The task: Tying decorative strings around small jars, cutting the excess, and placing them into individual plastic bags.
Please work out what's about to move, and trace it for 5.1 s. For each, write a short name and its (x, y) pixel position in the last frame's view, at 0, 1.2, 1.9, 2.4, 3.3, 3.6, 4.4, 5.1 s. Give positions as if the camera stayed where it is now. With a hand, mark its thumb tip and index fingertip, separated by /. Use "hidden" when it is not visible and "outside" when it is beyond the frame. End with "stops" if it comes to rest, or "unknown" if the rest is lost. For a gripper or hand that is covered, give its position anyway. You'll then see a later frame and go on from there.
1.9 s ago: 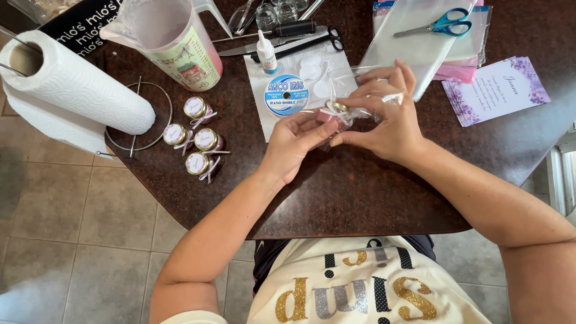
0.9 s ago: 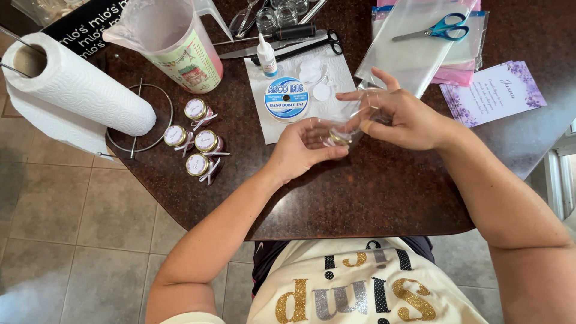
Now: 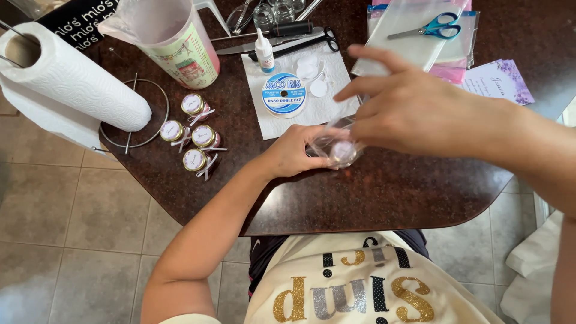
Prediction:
small pink jar with gold lid and ribbon: (342, 153) (350, 160) (350, 160) (350, 160) (353, 162) (350, 171) (332, 120) (333, 120)
clear plastic bag: (337, 140) (351, 129) (363, 127) (366, 129) (370, 126) (368, 129) (374, 56) (376, 62)
left hand: (337, 167)/(349, 136) (332, 171)/(335, 152) (334, 165)/(350, 120) (321, 179)/(325, 154) (345, 184)/(355, 121) (342, 187)/(360, 137) (328, 150)/(323, 108) (330, 150)/(324, 107)
right hand: (348, 143)/(371, 139) (371, 178)/(376, 161) (368, 141)/(360, 102) (397, 120)/(393, 115) (372, 110)/(379, 107) (371, 109)/(378, 108) (417, 8)/outside (428, 24)/(439, 8)

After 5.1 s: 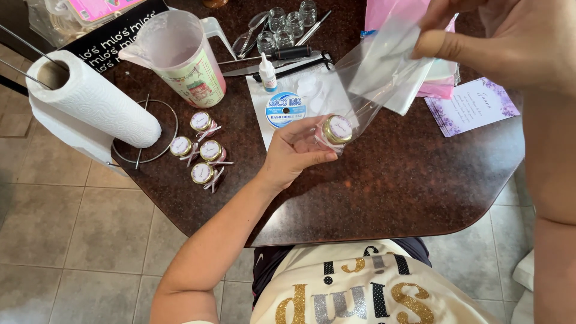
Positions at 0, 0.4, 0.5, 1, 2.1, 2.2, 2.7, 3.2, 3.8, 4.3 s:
small pink jar with gold lid and ribbon: (334, 132) (334, 132) (333, 131) (331, 130) (327, 121) (325, 120) (330, 133) (335, 157) (344, 157) (344, 157)
clear plastic bag: (371, 79) (372, 74) (373, 72) (375, 68) (349, 98) (348, 99) (346, 119) (350, 144) (349, 135) (361, 147)
left hand: (331, 160)/(325, 120) (331, 161)/(322, 125) (330, 159)/(320, 123) (328, 158)/(317, 122) (328, 146)/(316, 120) (329, 145)/(315, 120) (336, 156)/(311, 108) (339, 176)/(332, 111) (333, 178)/(328, 149) (333, 165)/(333, 162)
right hand: (414, 45)/(423, 32) (412, 41)/(439, 27) (431, 24)/(453, 26) (455, 1)/outside (343, 130)/(332, 102) (337, 126)/(327, 95) (338, 137)/(329, 105) (345, 159)/(336, 151) (370, 145)/(360, 113) (404, 159)/(376, 136)

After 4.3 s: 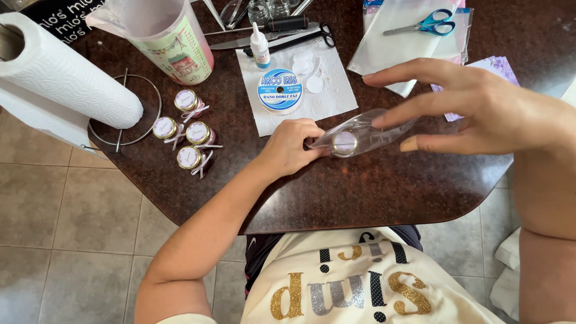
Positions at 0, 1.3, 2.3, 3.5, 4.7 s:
clear plastic bag: (360, 133) (346, 123) (354, 124) stops
purple floral name card: (491, 70) (484, 84) (506, 83) outside (463, 102)
left hand: (329, 151)/(328, 148) (305, 145)/(311, 142) (463, 125)/(457, 99) (521, 91)/(507, 95) (340, 138)/(345, 131)
right hand: (409, 150)/(380, 124) (488, 99)/(529, 92) (546, 96)/(543, 81) outside (523, 85)/(507, 74)

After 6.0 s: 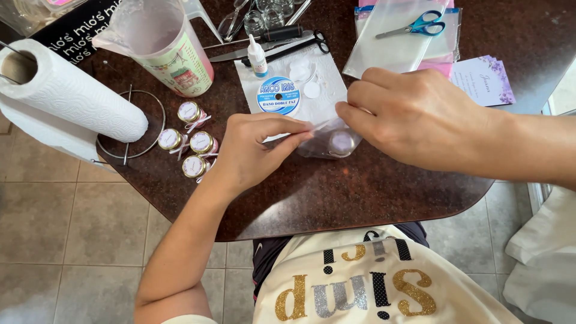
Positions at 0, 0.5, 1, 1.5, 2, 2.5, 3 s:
clear plastic bag: (328, 135) (326, 136) (327, 136) (335, 123) (339, 118) (333, 124) (335, 129)
purple floral name card: (322, 131) (320, 132) (320, 131) (328, 123) (331, 120) (332, 125) (332, 126)
left hand: (311, 137)/(310, 132) (313, 128)/(309, 128) (308, 121)/(306, 123) (309, 117)/(312, 117) (304, 132)/(289, 111) (296, 118)/(288, 127) (328, 128)/(338, 110)
right hand: (367, 98)/(361, 111) (350, 110)/(354, 117) (333, 113)/(336, 111) (378, 115)/(375, 107) (403, 125)/(401, 76) (379, 83)/(396, 85) (370, 130)/(362, 113)

